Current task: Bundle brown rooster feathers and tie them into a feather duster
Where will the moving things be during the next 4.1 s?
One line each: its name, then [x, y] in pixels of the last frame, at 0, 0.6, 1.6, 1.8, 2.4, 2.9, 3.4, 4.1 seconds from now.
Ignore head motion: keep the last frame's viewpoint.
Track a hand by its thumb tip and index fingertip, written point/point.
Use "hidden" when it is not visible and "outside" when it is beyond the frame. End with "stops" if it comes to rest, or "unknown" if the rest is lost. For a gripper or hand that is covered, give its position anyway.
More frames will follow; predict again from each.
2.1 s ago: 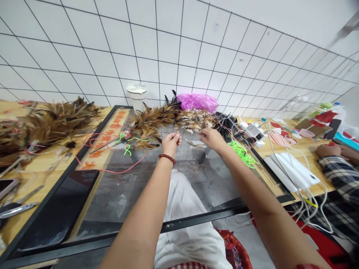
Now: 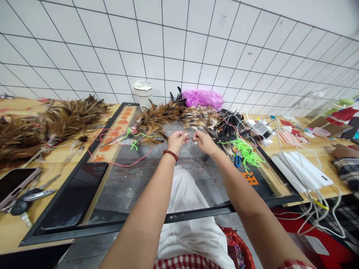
small bundle of brown feathers: [187, 134] [193, 137] [187, 133] [189, 135] [193, 137] [194, 136] [186, 130] [194, 135]
left hand: [189, 133]/[187, 135] [195, 142]/[193, 141] [190, 134]/[187, 137] [191, 135]/[189, 137] [194, 140]/[193, 142] [196, 140]/[194, 143] [190, 134]/[188, 136] [197, 143]/[195, 144]
right hand: [196, 139]/[193, 140] [197, 137]/[195, 137] [196, 141]/[194, 142] [193, 138]/[191, 140] [194, 137]/[193, 135] [192, 135]/[196, 140] [187, 142]/[189, 128] [192, 137]/[195, 140]

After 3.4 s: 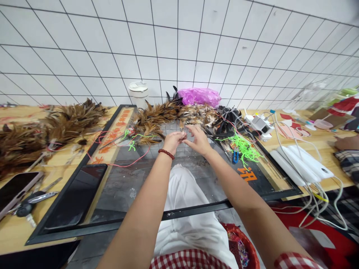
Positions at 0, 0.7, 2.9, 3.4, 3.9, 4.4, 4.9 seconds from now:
small bundle of brown feathers: [182, 129] [190, 133] [174, 124] [174, 125] [175, 125] [178, 127] [190, 137]
clump of loose brown and white feathers: [197, 114] [197, 114] [197, 114] [197, 114] [191, 116] [194, 129] [194, 130]
left hand: [186, 133]/[185, 134] [194, 141]/[191, 142] [178, 128]/[177, 129] [178, 129]/[176, 129] [178, 128]/[177, 129] [179, 129]/[178, 129] [195, 143]/[193, 143]
right hand: [184, 141]/[185, 127] [188, 135]/[191, 138] [230, 199]/[225, 204] [193, 117]/[194, 109] [192, 113]/[191, 112] [202, 136]/[202, 130] [192, 136]/[191, 138]

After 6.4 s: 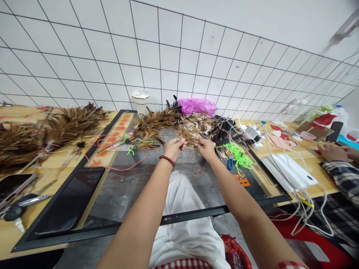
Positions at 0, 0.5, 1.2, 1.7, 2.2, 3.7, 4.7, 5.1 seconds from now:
left hand: [187, 139]/[184, 141] [187, 139]/[184, 142] [188, 140]/[186, 142] [191, 143]/[189, 146] [192, 144]/[189, 146] [185, 140]/[185, 141] stops
right hand: [196, 144]/[196, 145] [202, 141]/[198, 134] [195, 138]/[194, 138] [195, 140]/[195, 140] [190, 143]/[190, 143] [194, 142]/[195, 134] [200, 141]/[198, 139] [195, 141]/[196, 144]

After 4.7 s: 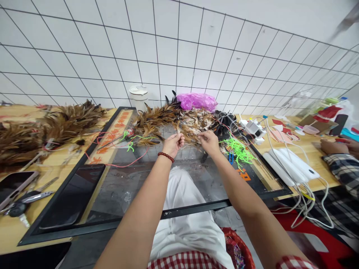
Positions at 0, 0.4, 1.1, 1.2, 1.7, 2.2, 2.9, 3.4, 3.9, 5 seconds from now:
right hand: [200, 137]/[198, 135] [195, 137]/[196, 140] [192, 134]/[193, 136] [192, 135]/[192, 137] [189, 137]/[190, 139] [194, 134]/[195, 134] [187, 136]/[187, 135] [190, 133]/[190, 136] [185, 137]/[185, 140] [189, 135]/[191, 139]

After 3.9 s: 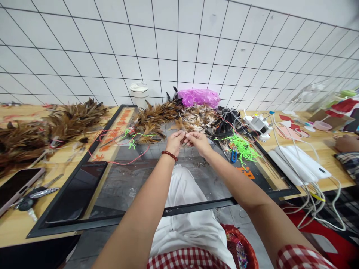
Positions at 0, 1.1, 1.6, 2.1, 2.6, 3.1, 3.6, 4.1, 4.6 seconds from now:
small bundle of brown feathers: [182, 127] [186, 127] [187, 129] [180, 127] [184, 127] [185, 127] [187, 129] stops
left hand: [187, 132]/[185, 133] [190, 133]/[189, 134] [191, 133]/[190, 135] [183, 129]/[182, 131] [187, 131]/[186, 133] [187, 131]/[186, 134] [190, 135]/[190, 137] stops
right hand: [186, 134]/[186, 137] [190, 132]/[193, 136] [197, 127]/[194, 129] [186, 149]/[184, 150] [193, 136]/[191, 136] [191, 137]/[188, 137] [193, 138]/[193, 138] [197, 134]/[195, 134] [189, 139]/[191, 128]

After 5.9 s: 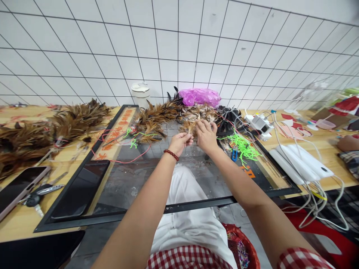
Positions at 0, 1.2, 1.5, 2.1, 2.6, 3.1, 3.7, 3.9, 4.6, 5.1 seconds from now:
small bundle of brown feathers: [189, 130] [188, 130] [184, 126] [184, 127] [190, 131] [178, 125] [181, 126] [184, 126] [190, 129] [189, 128]
left hand: [192, 134]/[191, 136] [195, 136]/[193, 139] [189, 131]/[188, 134] [188, 131]/[187, 133] [197, 137]/[195, 140] [183, 128]/[182, 130] [185, 129]/[184, 131] [188, 130]/[187, 133] [194, 135]/[192, 138] [193, 134]/[191, 137]
right hand: [198, 133]/[193, 124] [191, 132]/[193, 134] [206, 121]/[206, 122] [197, 133]/[198, 136] [202, 122]/[200, 124] [202, 130]/[202, 128] [194, 132]/[194, 135] [196, 126]/[197, 129] [199, 125]/[200, 126] [196, 127]/[198, 131]

